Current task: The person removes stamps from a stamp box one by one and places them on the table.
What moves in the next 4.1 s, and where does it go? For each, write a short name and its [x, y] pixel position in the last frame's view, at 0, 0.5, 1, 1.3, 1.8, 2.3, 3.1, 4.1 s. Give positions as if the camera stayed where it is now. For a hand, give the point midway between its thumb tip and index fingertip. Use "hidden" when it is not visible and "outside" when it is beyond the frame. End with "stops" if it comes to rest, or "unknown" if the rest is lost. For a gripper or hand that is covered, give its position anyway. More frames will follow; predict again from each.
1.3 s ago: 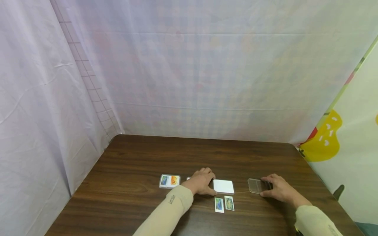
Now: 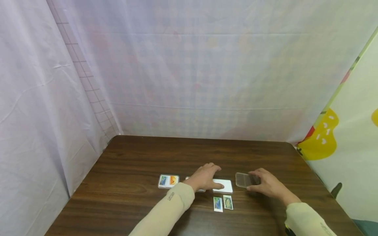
clear plastic box lid: [246, 180] [237, 180] [228, 180] [225, 180] [223, 180] [222, 182] [222, 185] [222, 185]
left hand: [227, 176] [234, 178] [232, 178] [229, 178] [226, 177] [223, 180] [221, 182] [221, 184]
right hand: [252, 179] [243, 178] [238, 178] [235, 178] [234, 178] [232, 180] [231, 183] [231, 184]

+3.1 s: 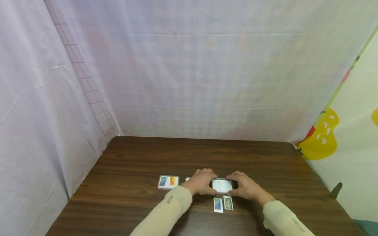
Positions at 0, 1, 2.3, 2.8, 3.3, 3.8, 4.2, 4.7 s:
left hand: [221, 183] [221, 184] [218, 181] [209, 179] [201, 179] [196, 180] stops
right hand: [231, 183] [231, 184] [229, 180] [219, 179] [212, 180] [209, 181] stops

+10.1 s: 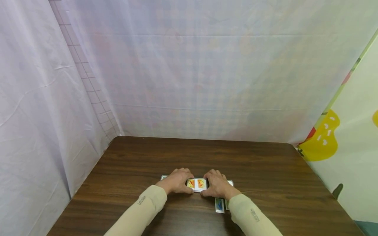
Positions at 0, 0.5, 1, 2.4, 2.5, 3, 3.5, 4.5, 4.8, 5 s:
clear plastic box lid: [197, 185] [196, 184] [196, 184] [196, 184] [196, 184] [191, 180] [177, 173] [156, 170] stops
left hand: [199, 184] [199, 184] [198, 184] [199, 182] [198, 182] [193, 177] [178, 172] [158, 169] stops

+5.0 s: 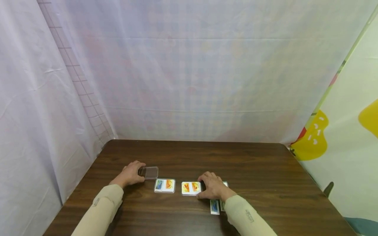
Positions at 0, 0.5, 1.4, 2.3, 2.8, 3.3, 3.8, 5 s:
left hand: [151, 171] [154, 167] [171, 166] [187, 173] [189, 176] [189, 179] [189, 181] [189, 182]

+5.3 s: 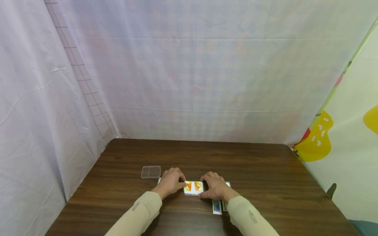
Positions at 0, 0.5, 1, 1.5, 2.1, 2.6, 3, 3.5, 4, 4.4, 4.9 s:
orange and yellow stamp: [188, 186] [188, 185] [188, 184] [188, 182] [188, 184] [187, 192] [188, 197] [188, 204] stops
left hand: [191, 181] [191, 180] [191, 179] [191, 177] [191, 179] [190, 187] [191, 193] [190, 199] [190, 198] stops

